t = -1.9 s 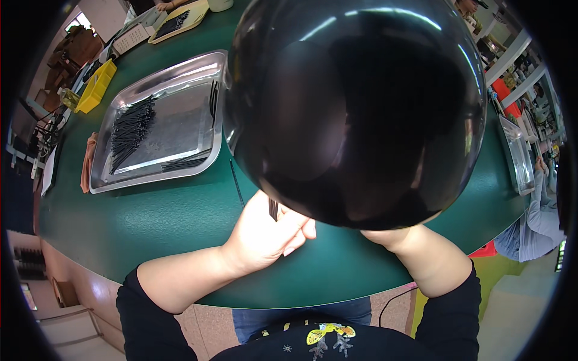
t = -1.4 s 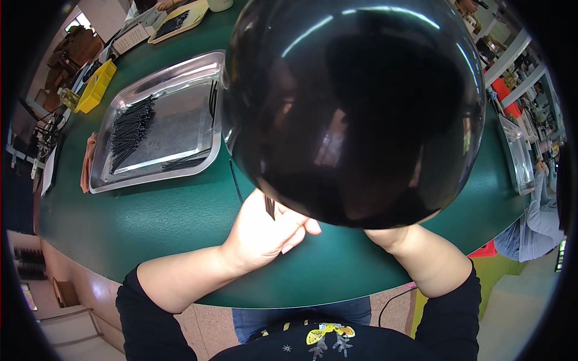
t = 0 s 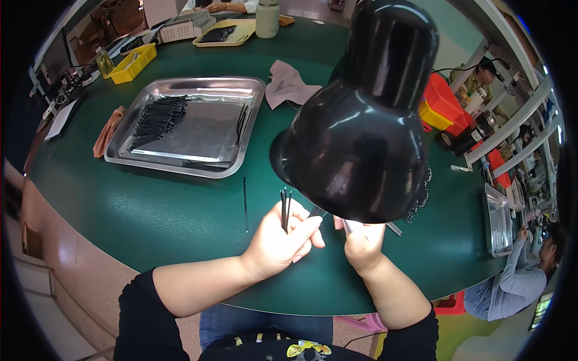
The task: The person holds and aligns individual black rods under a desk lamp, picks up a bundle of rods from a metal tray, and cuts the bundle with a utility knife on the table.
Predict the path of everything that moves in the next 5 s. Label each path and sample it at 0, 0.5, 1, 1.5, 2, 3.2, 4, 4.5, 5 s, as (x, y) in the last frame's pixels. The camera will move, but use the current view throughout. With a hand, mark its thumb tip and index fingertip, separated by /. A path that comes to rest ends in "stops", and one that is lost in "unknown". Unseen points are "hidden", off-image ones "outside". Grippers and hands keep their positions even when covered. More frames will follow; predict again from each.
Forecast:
small bundle of black rods: (286, 211) (293, 227) (290, 219) (290, 217) (286, 214) (289, 213) (291, 214) (291, 213) (310, 211)
left hand: (318, 221)/(310, 221) (320, 233)/(311, 232) (318, 231)/(309, 228) (320, 231)/(311, 229) (315, 226)/(315, 215) (315, 225)/(314, 209) (316, 227)/(315, 213) (317, 225)/(315, 214) (330, 218)/(326, 224)
right hand: (345, 211)/(336, 213) (331, 225)/(329, 220) (339, 221)/(335, 210) (354, 214)/(344, 209) (389, 171)/(396, 156) (366, 224)/(368, 213) (365, 224)/(365, 213) (367, 215)/(369, 203) (349, 199)/(340, 189)

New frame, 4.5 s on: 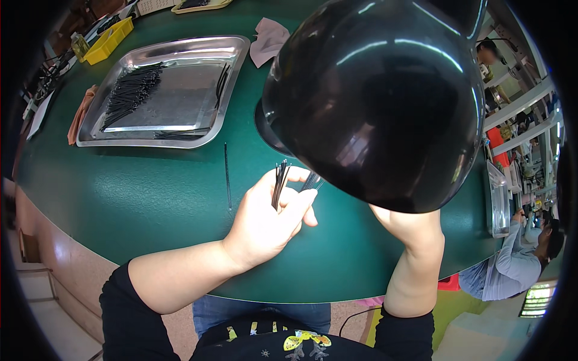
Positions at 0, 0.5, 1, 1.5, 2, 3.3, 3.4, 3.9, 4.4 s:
small bundle of black rods: (280, 185) (303, 182) (310, 175) (282, 176) (276, 180) (280, 192) (279, 191) (281, 186) (312, 211)
left hand: (312, 198)/(309, 185) (328, 191)/(323, 196) (341, 190)/(337, 200) (317, 192)/(315, 202) (316, 193)/(308, 204) (314, 201)/(308, 203) (313, 200)/(307, 203) (315, 200)/(322, 210) (338, 241)/(340, 239)
right hand: (372, 186)/(374, 172) (351, 167)/(338, 154) (351, 177)/(345, 169) (374, 162)/(343, 153) (352, 190)/(351, 165) (363, 190)/(357, 179) (355, 189)/(351, 175) (333, 201)/(312, 182) (322, 212)/(310, 196)

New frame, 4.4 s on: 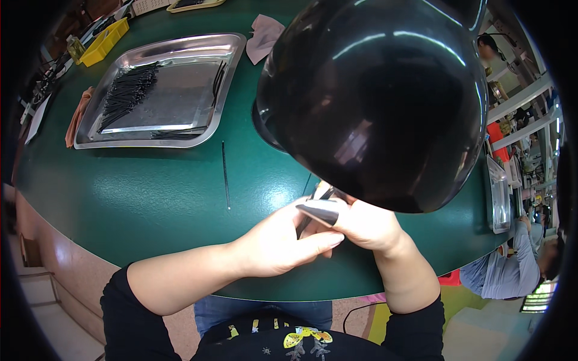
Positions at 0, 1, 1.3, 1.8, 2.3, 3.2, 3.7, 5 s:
small bundle of black rods: (312, 209) (320, 194) (319, 193) (310, 194) (357, 252) (300, 230) (300, 230) (298, 215)
left hand: (338, 239)/(340, 237) (317, 207)/(306, 208) (311, 202)/(306, 206) (313, 206)/(306, 205) (341, 264)/(335, 260) (314, 202)/(316, 201) (313, 208)/(318, 209) (304, 197)/(315, 203)
right hand: (321, 210)/(309, 193) (347, 189)/(346, 177) (364, 188)/(351, 177) (327, 206)/(332, 173) (327, 159)/(321, 143) (335, 202)/(328, 179) (325, 212)/(321, 186) (346, 196)/(357, 157)

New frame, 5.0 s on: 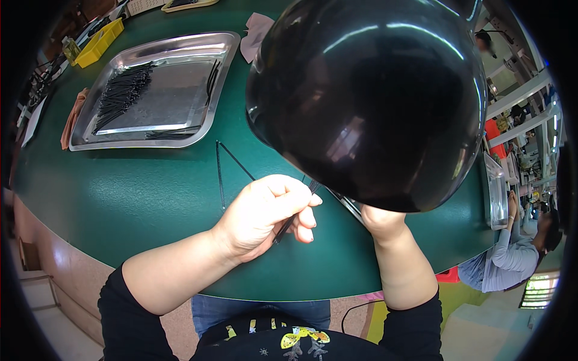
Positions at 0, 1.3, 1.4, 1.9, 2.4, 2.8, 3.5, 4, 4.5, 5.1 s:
small bundle of black rods: (296, 214) (312, 219) hidden hidden hidden hidden hidden hidden hidden hidden
thick bundle of black rods: hidden hidden hidden hidden hidden hidden hidden (134, 82) (130, 82) (165, 156)
left hand: (302, 195)/(313, 202) (316, 198)/(325, 201) (317, 208)/(324, 206) (323, 217)/(324, 222) (311, 194)/(311, 202) (310, 191)/(310, 195) (216, 154)/(212, 137) (127, 91)/(139, 73) (121, 93)/(128, 77) (201, 140)/(191, 146)
right hand: (344, 194)/(356, 154) (329, 199)/(318, 176) (351, 164)/(351, 134) (408, 133)/(424, 116) (454, 142)/(442, 133) (449, 134)/(439, 125) (325, 172)/(302, 156) (323, 189)/(294, 173) (324, 190)/(299, 174) (334, 157)/(324, 145)

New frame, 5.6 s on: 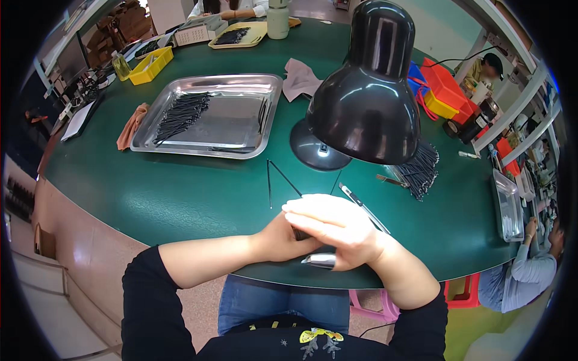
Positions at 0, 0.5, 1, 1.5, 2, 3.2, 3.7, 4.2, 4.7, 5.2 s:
thick bundle of black rods: (301, 233) (309, 197) (303, 197) (299, 207) (302, 213) (299, 236) (301, 230) stops
left hand: (328, 241)/(330, 221) (331, 206)/(329, 209) (330, 204)/(323, 209) (321, 212)/(322, 215) (326, 215)/(327, 221) (317, 225)/(324, 227) (320, 222)/(327, 216) (324, 224)/(329, 222) (324, 220)/(330, 215) (327, 217)/(335, 215)
right hand: (311, 256)/(291, 214) (361, 185)/(350, 177) (338, 209)/(330, 190) (342, 209)/(346, 170) (343, 217)/(346, 185) (347, 218)/(336, 189) (352, 211)/(347, 196) (345, 210)/(339, 185) (362, 203)/(361, 188) (347, 199)/(337, 190)

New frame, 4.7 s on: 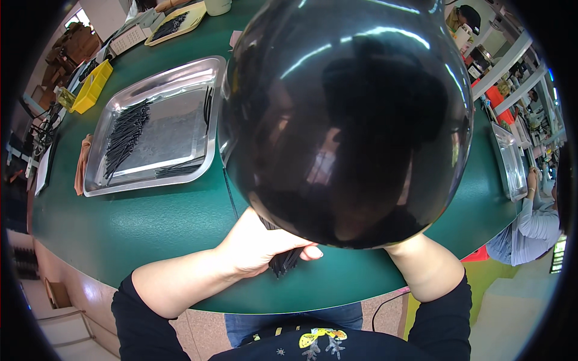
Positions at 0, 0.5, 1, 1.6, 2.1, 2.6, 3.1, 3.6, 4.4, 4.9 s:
left hand: (308, 241)/(315, 230) (311, 232)/(322, 224) (308, 234)/(315, 224) (294, 234)/(308, 233) (308, 236)/(312, 231) (310, 236)/(313, 238) (315, 225)/(325, 225) (306, 235)/(311, 238) stops
right hand: (355, 203)/(350, 186) (334, 205)/(319, 194) (323, 220)/(325, 166) (334, 232)/(320, 205) (352, 214)/(352, 202) (343, 206)/(329, 181) (321, 224)/(312, 219) (341, 217)/(331, 193) (348, 220)/(332, 190) (341, 217)/(333, 194)

